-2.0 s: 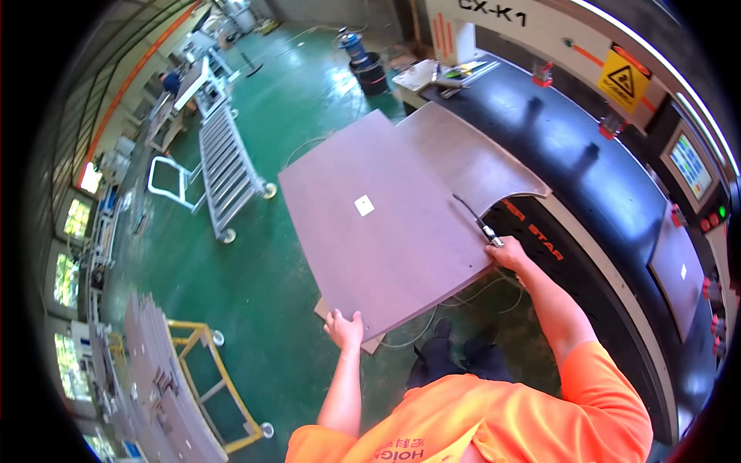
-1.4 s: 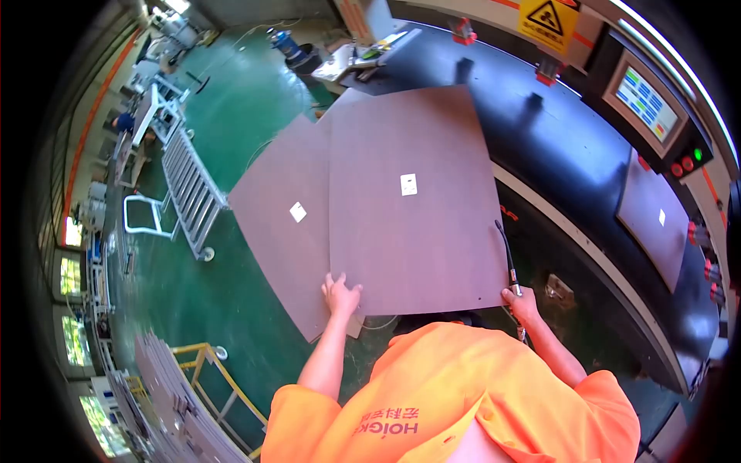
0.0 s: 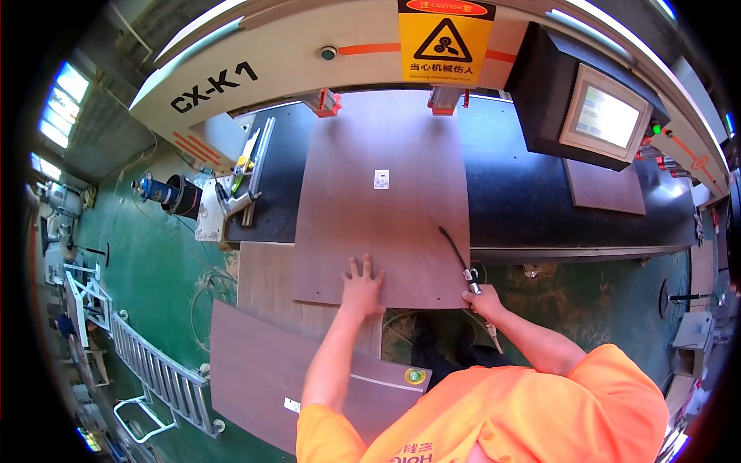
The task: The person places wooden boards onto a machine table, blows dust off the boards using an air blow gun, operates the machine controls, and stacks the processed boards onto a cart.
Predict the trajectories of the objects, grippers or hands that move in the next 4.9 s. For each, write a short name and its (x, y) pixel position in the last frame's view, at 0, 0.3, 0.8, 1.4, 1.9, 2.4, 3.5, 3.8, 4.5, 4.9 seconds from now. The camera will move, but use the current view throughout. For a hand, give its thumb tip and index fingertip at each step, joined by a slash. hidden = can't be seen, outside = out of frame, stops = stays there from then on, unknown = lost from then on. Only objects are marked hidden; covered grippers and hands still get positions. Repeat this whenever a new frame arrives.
large brown wooden board: (382, 194) (379, 195) (377, 194) (387, 197) (402, 209) stops
small brown wooden board: (604, 183) (604, 183) (604, 183) (604, 183) (604, 183) (613, 172) (638, 213) (628, 196) (611, 170) (608, 171)
air blow gun with black nozzle: (470, 277) (468, 229) (358, 126) (508, 263) (633, 339) (649, 309) (669, 231) (671, 242) (666, 247) (666, 251)
left hand: (379, 308)/(381, 270) (377, 308)/(380, 268) (377, 308)/(380, 269) (380, 310)/(381, 272) (558, 278)/(558, 251) (592, 214)/(590, 196) (641, 274)/(636, 263) (632, 240)/(630, 219) (619, 209)/(614, 188) (618, 209)/(615, 187)
right hand: (464, 294)/(471, 302) (457, 238)/(464, 247) (341, 131)/(350, 151) (505, 273)/(502, 278) (628, 341)/(624, 348) (647, 310)/(645, 316) (669, 235)/(667, 241) (670, 246)/(668, 252) (666, 250)/(663, 256) (666, 252)/(664, 259)

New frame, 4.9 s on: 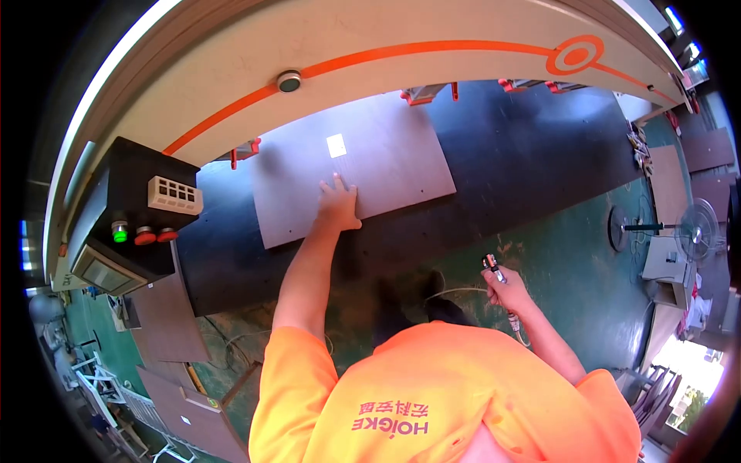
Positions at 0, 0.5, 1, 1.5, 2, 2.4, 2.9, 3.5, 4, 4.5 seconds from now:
air blow gun with black nozzle: (492, 266) (448, 278) (443, 263) (430, 307) (372, 350) (339, 387) (310, 395) (307, 386) (301, 397) (278, 375)
left hand: (355, 223)/(351, 187) (353, 225)/(352, 187) (354, 224)/(350, 188) (379, 332)/(370, 314) (400, 430)/(401, 430) (341, 417)/(336, 413) (356, 435)/(361, 439) (344, 424)/(342, 420) (391, 392)/(395, 390) (394, 383)/(398, 381)
right hand: (487, 271)/(488, 282) (448, 286)/(453, 291) (436, 276)/(437, 282) (426, 319)/(427, 322) (378, 361)/(385, 359) (339, 395)/(347, 394) (309, 400)/(319, 401) (305, 391)/(314, 392) (306, 404)/(319, 401) (283, 381)/(297, 378)

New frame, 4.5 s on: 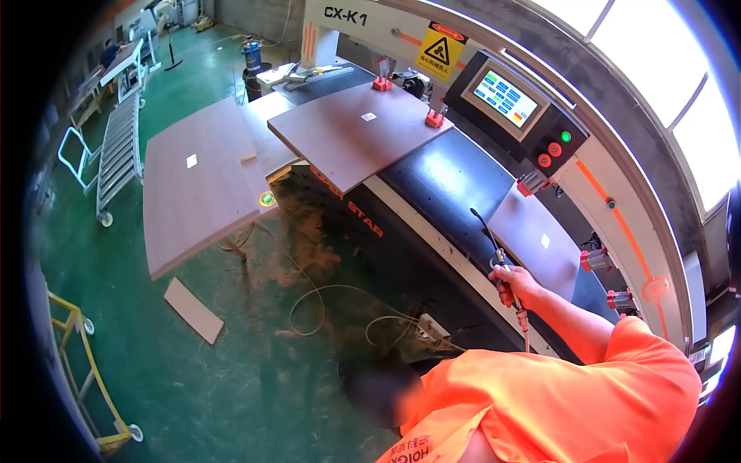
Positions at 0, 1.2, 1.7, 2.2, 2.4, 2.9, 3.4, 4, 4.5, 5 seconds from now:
large brown wooden board: (360, 126) (360, 126) (360, 126) (360, 126) (360, 126) (360, 126) (357, 122) (303, 166) (322, 178) (366, 148)
air blow gun with black nozzle: (501, 259) (609, 247) (611, 240) (587, 259) (560, 271) (490, 236) (427, 201) (426, 179) (440, 227) (415, 246)
left hand: (416, 394)/(415, 397) (422, 371)/(419, 375) (424, 373)/(422, 378) (422, 380)/(420, 385) (419, 382)/(418, 387) (332, 326)/(328, 324) (341, 184)/(339, 188) (187, 268)/(189, 275) (211, 233)/(209, 236) (331, 199)/(329, 200)
right hand: (497, 266)/(494, 279) (607, 245)/(597, 255) (610, 239)/(601, 248) (585, 259)/(576, 271) (558, 271)/(551, 284) (483, 248)/(483, 256) (421, 206)/(425, 216) (420, 183)/(425, 188) (431, 232)/(434, 240) (401, 252)/(400, 261)

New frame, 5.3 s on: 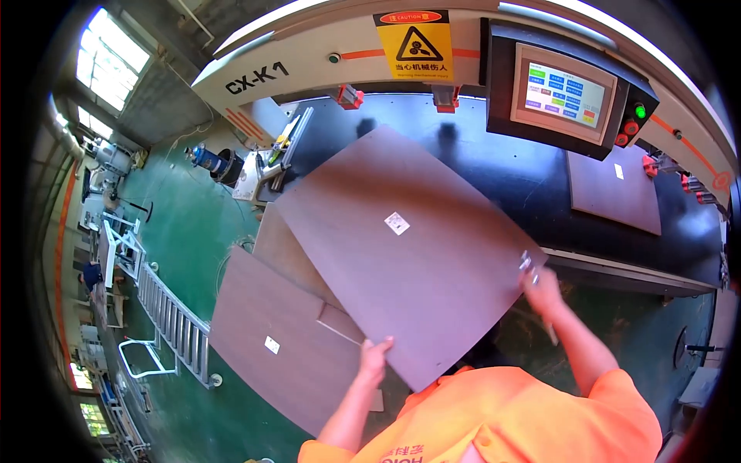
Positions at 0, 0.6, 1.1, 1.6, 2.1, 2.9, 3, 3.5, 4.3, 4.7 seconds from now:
large brown wooden board: (402, 237) (395, 219) (388, 192) (389, 190) (388, 179) (377, 180) (377, 181) (388, 178) stops
air blow gun with black nozzle: (529, 265) (496, 274) (469, 275) (482, 277) (450, 251) (589, 260) (618, 282) (602, 305) (618, 333) (625, 328)
left hand: (393, 338)/(391, 332) (321, 280)/(318, 276) (371, 286)/(370, 250) (373, 285)/(381, 248) (370, 273)/(377, 235) (358, 268)/(368, 232) (359, 269)/(369, 232) (363, 272)/(374, 232) (373, 278)/(385, 236) (381, 275)/(394, 236)
right hand: (521, 278)/(523, 286) (485, 285)/(489, 290) (467, 282)/(483, 293) (473, 286)/(483, 297) (445, 263)/(453, 251) (587, 254)/(578, 261) (622, 268)/(614, 275) (591, 307)/(586, 315) (609, 336)/(605, 341) (619, 327)/(614, 334)

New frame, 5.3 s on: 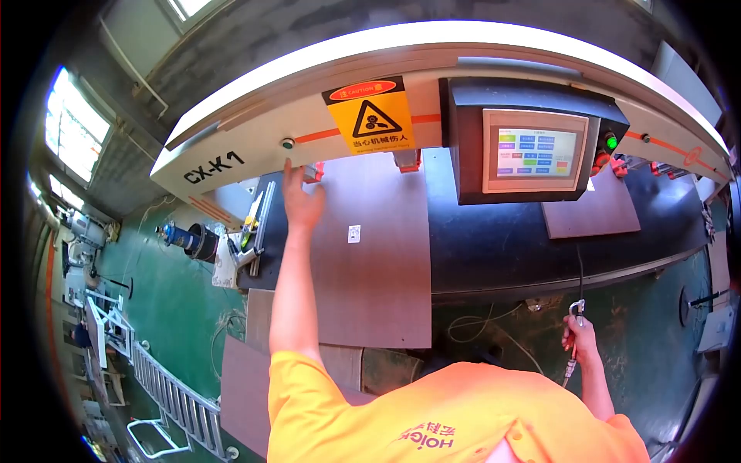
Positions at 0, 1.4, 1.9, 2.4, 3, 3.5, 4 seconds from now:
small brown wooden board: (591, 203) (600, 208) (589, 222) (609, 287) outside hidden hidden
air blow gun with black nozzle: (578, 311) (649, 308) (653, 276) (647, 264) (624, 448) hidden hidden
left hand: (316, 186)/(307, 172) (591, 284)/(589, 266) (583, 278)/(576, 281) (623, 341)/(616, 339) unknown
right hand: (572, 317)/(567, 322) (646, 313)/(646, 320) (653, 282)/(654, 286) (644, 273)/(641, 272) (624, 450)/(619, 451) unknown

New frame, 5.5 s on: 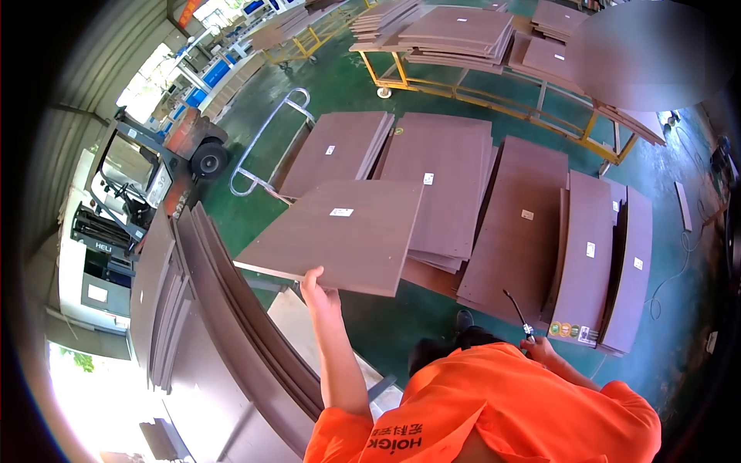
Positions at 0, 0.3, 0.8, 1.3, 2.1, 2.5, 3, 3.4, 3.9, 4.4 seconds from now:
small brown wooden board: (338, 229) (315, 179) (322, 142) (331, 151) (331, 151) hidden hidden hidden hidden hidden
air blow gun with black nozzle: (529, 335) (499, 308) (462, 278) (470, 301) (601, 444) (638, 457) hidden hidden hidden hidden
left hand: (318, 269)/(317, 258) (288, 198)/(289, 194) (294, 158)/(296, 159) (373, 291)/(368, 290) (563, 345)/(563, 335) (629, 356)/(626, 347) (682, 353)/(680, 344) (693, 318)/(691, 319) (734, 261)/(731, 255) unknown
right hand: (522, 341)/(524, 348) (489, 312)/(494, 320) (450, 282)/(457, 290) (463, 307)/(469, 318) (599, 445)/(593, 452) (636, 456)/(631, 461) unknown

